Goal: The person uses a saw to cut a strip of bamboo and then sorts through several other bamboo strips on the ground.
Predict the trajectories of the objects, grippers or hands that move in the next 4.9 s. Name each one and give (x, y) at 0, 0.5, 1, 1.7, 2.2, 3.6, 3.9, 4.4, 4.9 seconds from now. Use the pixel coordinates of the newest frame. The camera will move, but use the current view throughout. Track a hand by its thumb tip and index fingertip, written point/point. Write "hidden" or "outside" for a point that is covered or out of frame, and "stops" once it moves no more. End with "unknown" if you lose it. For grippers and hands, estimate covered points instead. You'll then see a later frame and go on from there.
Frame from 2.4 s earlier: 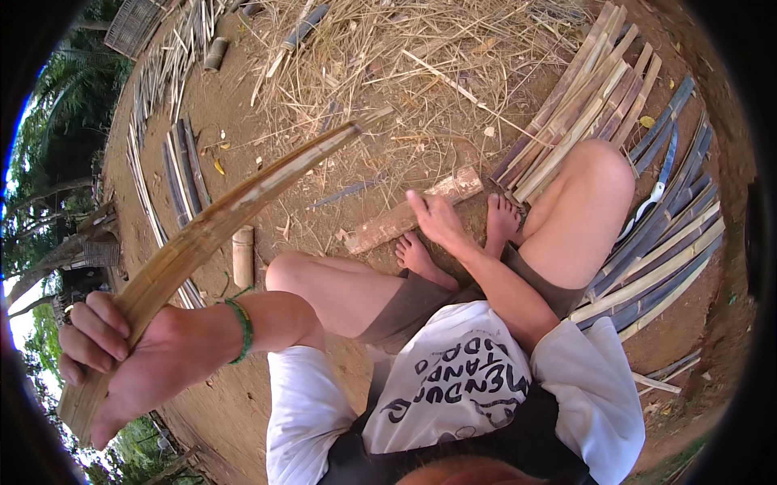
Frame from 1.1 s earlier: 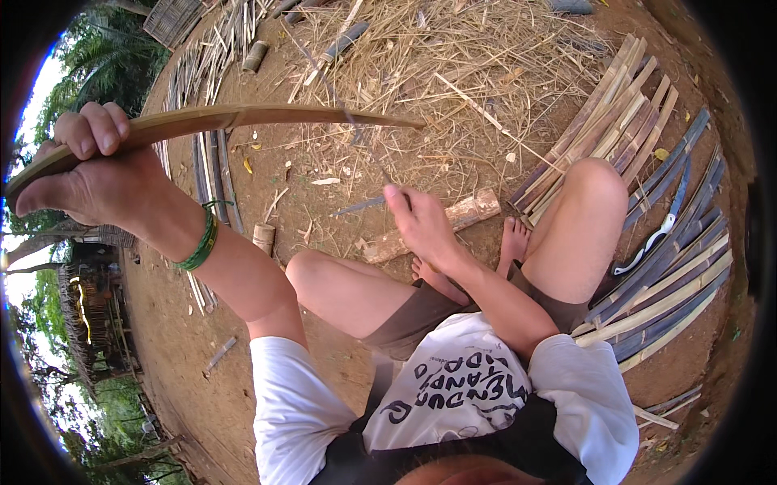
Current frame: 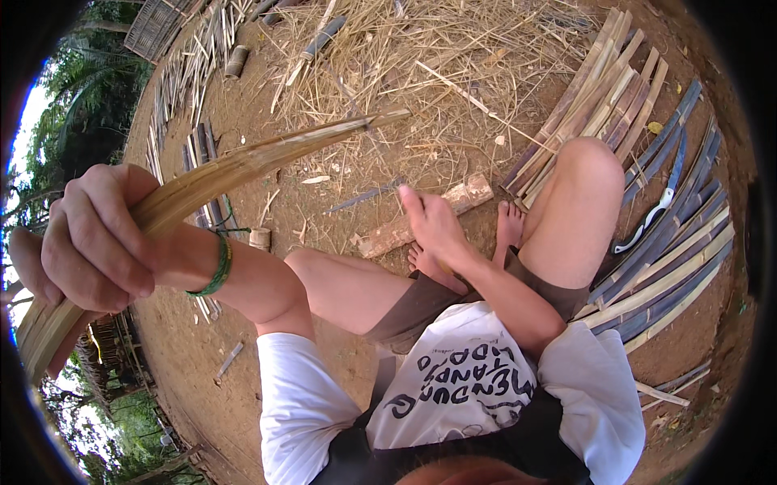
brown-backed bamboo strip: (243, 164) (253, 178) (239, 170) (252, 162) (245, 143) (213, 103) (182, 117) (282, 38) (629, 112)
machete: hidden (375, 176) (339, 148) (345, 153) (343, 132) (421, 149) (435, 151) (445, 131) (445, 131)
left hand: (41, 298)/(59, 305) (51, 304)/(89, 333) (51, 315)/(77, 303) (51, 321)/(76, 301) (55, 347)/(67, 263) (28, 217)/(59, 134) (35, 236)/(60, 169) (153, 484)/(105, 419) (453, 165)/(419, 86)
right hand: (401, 192)/(409, 216) (396, 215)/(400, 235) (390, 214)/(404, 234) (394, 211)/(404, 230) (388, 204)/(397, 223) (433, 183)/(447, 200) (436, 190)/(450, 188) (222, 123)/(230, 147) (626, 86)/(618, 81)

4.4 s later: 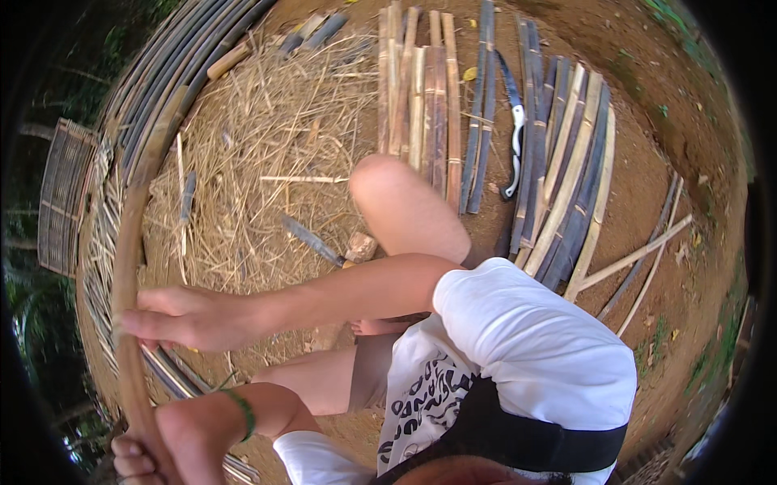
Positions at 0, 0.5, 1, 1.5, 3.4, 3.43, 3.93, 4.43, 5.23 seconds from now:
brown-backed bamboo strip: (126, 261) (395, 98) (460, 117) (453, 113) (453, 109) (453, 109) (453, 109) (453, 109) (466, 124)
reddish-brown bamboo strip: (439, 115) (439, 115) (439, 115) (439, 115) (419, 122) stops
right hand: (129, 315)/(145, 327) (385, 78)/(382, 79) (459, 167)/(471, 162) (448, 155)/(461, 152) (435, 161)/(449, 146) (433, 162)/(448, 146) (402, 172)/(410, 168) (423, 174)/(433, 167) (464, 180)/(475, 174)

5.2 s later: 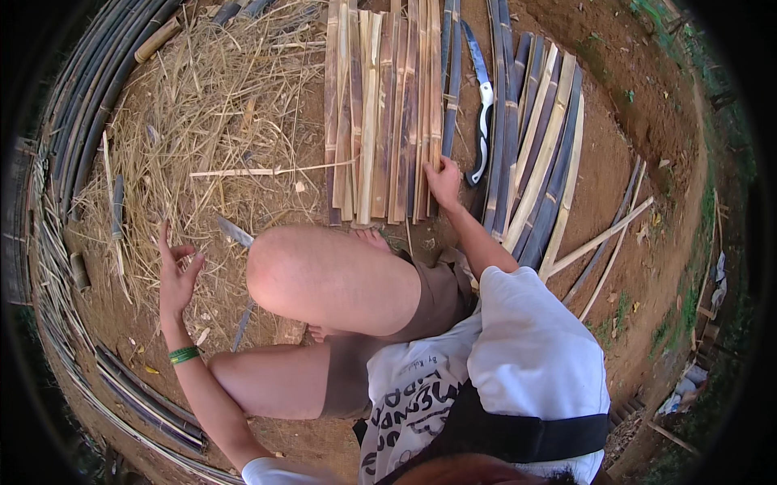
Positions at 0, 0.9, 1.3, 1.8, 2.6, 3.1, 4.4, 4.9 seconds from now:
brown-backed bamboo strip: (436, 103) (429, 87) stops
reddish-brown bamboo strip: (409, 121) (409, 121) (409, 121) (409, 121) (401, 110) (386, 105) (395, 100) (395, 100)
right hand: (428, 164)/(440, 157) (402, 168)/(417, 151) (335, 183)/(352, 173) (358, 157)/(362, 160) (388, 179)/(408, 167) (363, 189)/(374, 161) (352, 142)/(357, 140) (363, 105)/(369, 107)

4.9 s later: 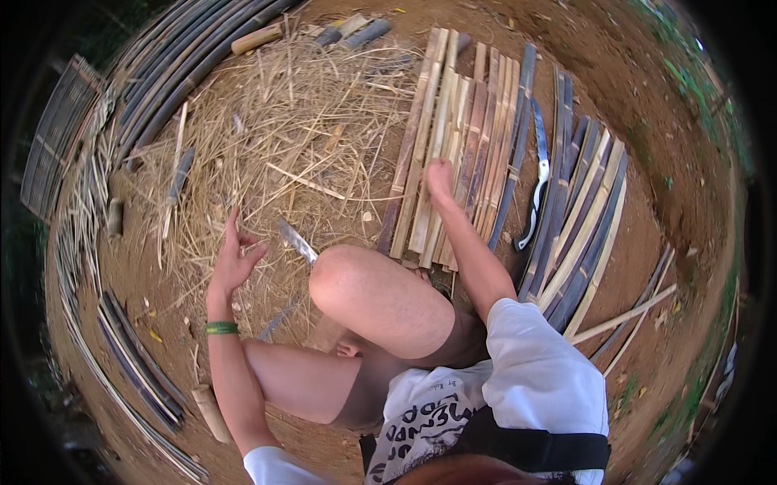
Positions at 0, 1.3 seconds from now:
machete: (301, 245) (313, 265)
pale-faced bamboo strip: (437, 164) (162, 443)
right hand: (433, 158)/(437, 161) (344, 295)/(344, 271)

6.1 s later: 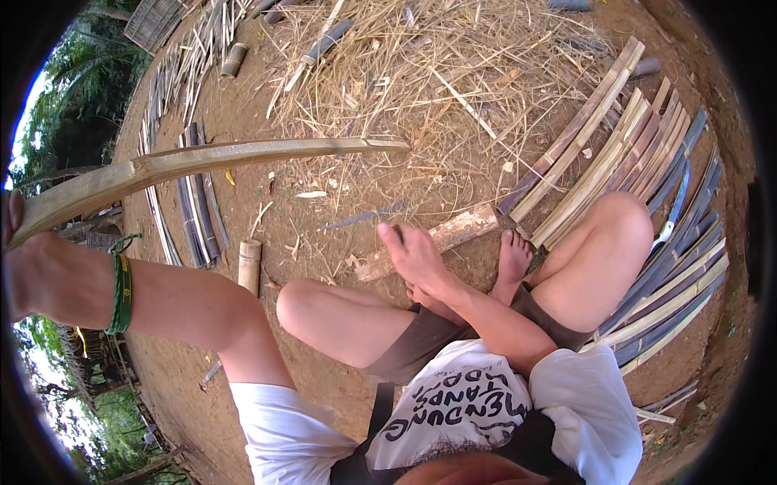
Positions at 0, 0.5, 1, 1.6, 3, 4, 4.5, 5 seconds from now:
machete: hidden (383, 182) (352, 211) (242, 321) hidden (357, 175) hidden hidden
pale-faced bamboo strip: hidden hidden hidden (116, 379) (246, 328) (187, 249) (181, 227) (176, 208)
right hand: (386, 226)/(394, 248) (417, 223)/(424, 249) (428, 214)/(434, 235) (308, 390)/(319, 360) (396, 297)/(398, 297) (396, 234)/(408, 252) (433, 209)/(437, 241) (428, 201)/(431, 229)

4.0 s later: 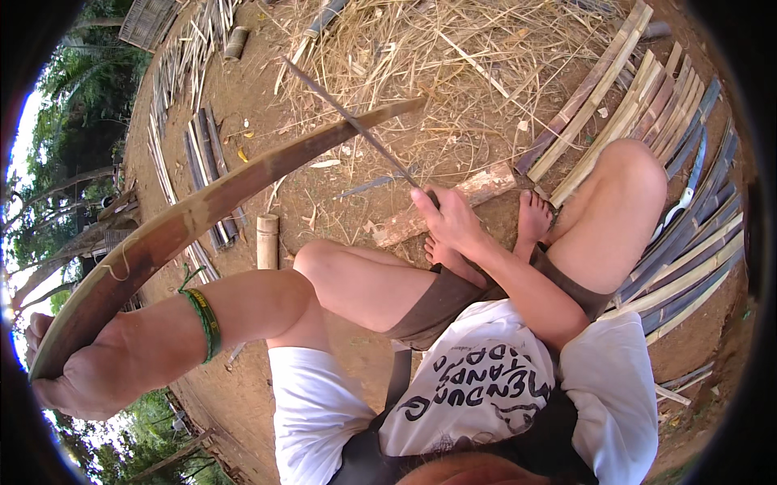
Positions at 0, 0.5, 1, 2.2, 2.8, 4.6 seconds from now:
machete: (367, 136) hidden hidden (312, 177) (329, 166) (274, 216)
pale-faced bamboo strip: (194, 216) (188, 197) (184, 180) (202, 243) (201, 236) (226, 261)
right hand: (410, 192)/(424, 211) (449, 169)/(454, 202) (442, 161)/(448, 190) (391, 252)/(408, 253) (406, 226)/(420, 238) (385, 279)/(400, 272)

